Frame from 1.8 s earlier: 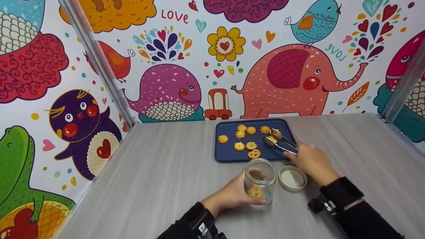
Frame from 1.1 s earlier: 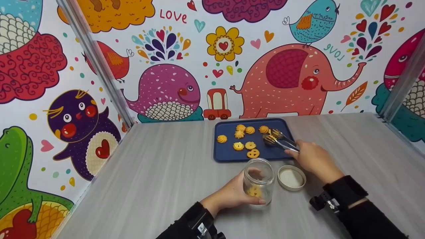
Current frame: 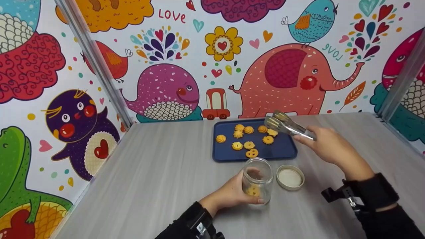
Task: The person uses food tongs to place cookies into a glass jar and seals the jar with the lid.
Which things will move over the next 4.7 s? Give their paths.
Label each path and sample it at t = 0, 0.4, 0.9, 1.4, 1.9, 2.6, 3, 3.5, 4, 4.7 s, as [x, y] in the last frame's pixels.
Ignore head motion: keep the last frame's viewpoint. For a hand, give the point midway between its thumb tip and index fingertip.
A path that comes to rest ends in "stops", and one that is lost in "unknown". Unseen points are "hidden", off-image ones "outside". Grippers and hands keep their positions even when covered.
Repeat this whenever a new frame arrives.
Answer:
metal food tongs: [291, 127] [288, 127] [289, 132] [286, 148] [285, 161] [285, 163] [285, 164] [285, 160] [291, 134] [289, 140]
small golden cookie: [275, 121] [268, 118] [264, 124] [261, 143] [260, 159] [260, 162] [260, 163] [260, 191] stops
right hand: [297, 141] [295, 140] [297, 145] [295, 159] [291, 172] [290, 174] [291, 174] [292, 170] [299, 146] [299, 154]

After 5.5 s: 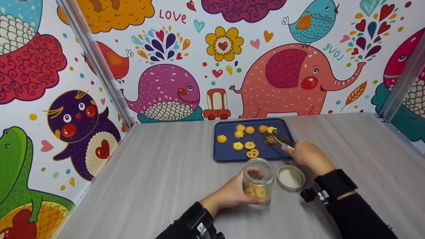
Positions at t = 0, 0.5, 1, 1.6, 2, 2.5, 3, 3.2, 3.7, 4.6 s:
metal food tongs: [281, 141] [280, 144] [280, 141] [289, 134] [288, 129] [283, 131] [281, 144] [281, 150] [280, 162] [281, 161]
round ridged cookie: [269, 140] [269, 140] [267, 137] [275, 130] [271, 124] [262, 125] [257, 141] [257, 148] [256, 162] [262, 190]
right hand: [289, 154] [287, 156] [288, 153] [296, 145] [294, 142] [293, 146] [292, 157] [292, 163] [293, 174] [294, 175]

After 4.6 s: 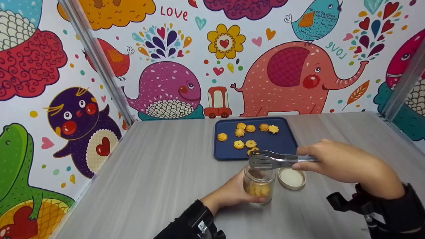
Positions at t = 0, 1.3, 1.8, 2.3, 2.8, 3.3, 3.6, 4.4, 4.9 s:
metal food tongs: [282, 160] [282, 131] [270, 147] [268, 151] [269, 149] [264, 151] [266, 151] [272, 145] [270, 150]
right hand: [295, 174] [289, 146] [280, 158] [276, 164] [277, 162] [274, 168] [275, 162] [280, 159] [281, 163]

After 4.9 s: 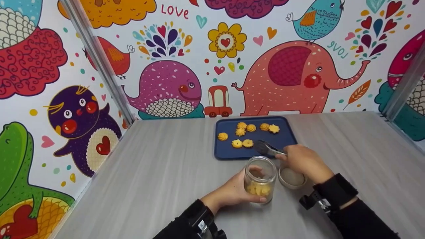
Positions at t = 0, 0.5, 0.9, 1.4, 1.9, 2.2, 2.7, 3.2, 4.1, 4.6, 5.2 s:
metal food tongs: [271, 150] [272, 147] [277, 141] [278, 135] [278, 134] [282, 138] [284, 159] [283, 159] [285, 142] [294, 127] [289, 131]
pretzel-shaped cookie: [261, 147] [262, 144] [265, 138] [264, 132] [258, 129] [260, 133] [261, 159] [261, 159] [260, 189] hidden hidden
right hand: [282, 162] [283, 159] [286, 152] [287, 149] [288, 150] [291, 152] [296, 172] [297, 172] [296, 150] [303, 139] [300, 141]

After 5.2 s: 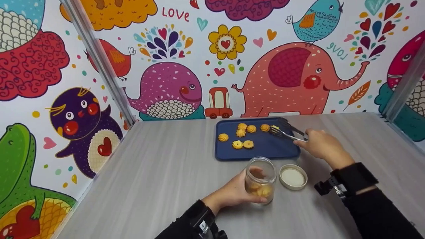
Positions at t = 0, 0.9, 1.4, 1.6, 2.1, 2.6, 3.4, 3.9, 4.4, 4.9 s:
metal food tongs: [290, 132] [285, 132] [285, 133] [286, 134] [288, 138] [291, 142] [294, 132] [294, 129] [291, 131] [290, 148]
star-shaped cookie: [274, 129] [273, 130] [275, 129] [276, 130] [278, 135] [280, 138] [281, 127] [276, 122] [270, 125] [264, 144]
right hand: [300, 142] [294, 139] [293, 145] [295, 146] [299, 149] [301, 154] [303, 146] [303, 142] [304, 147] [301, 162]

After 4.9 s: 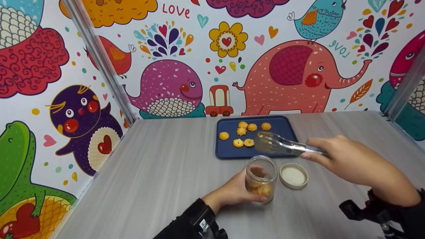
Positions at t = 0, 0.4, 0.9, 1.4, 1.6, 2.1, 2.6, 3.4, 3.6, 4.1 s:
metal food tongs: [291, 147] [287, 161] [288, 161] [288, 161] [289, 158] [290, 139] [280, 140] [266, 144] [263, 144] [260, 143]
star-shaped cookie: [265, 142] [263, 160] [264, 161] [259, 189] hidden hidden hidden hidden hidden hidden
right hand: [302, 161] [299, 176] [299, 175] [299, 176] [299, 172] [298, 151] [287, 150] [274, 152] [271, 150] [267, 150]

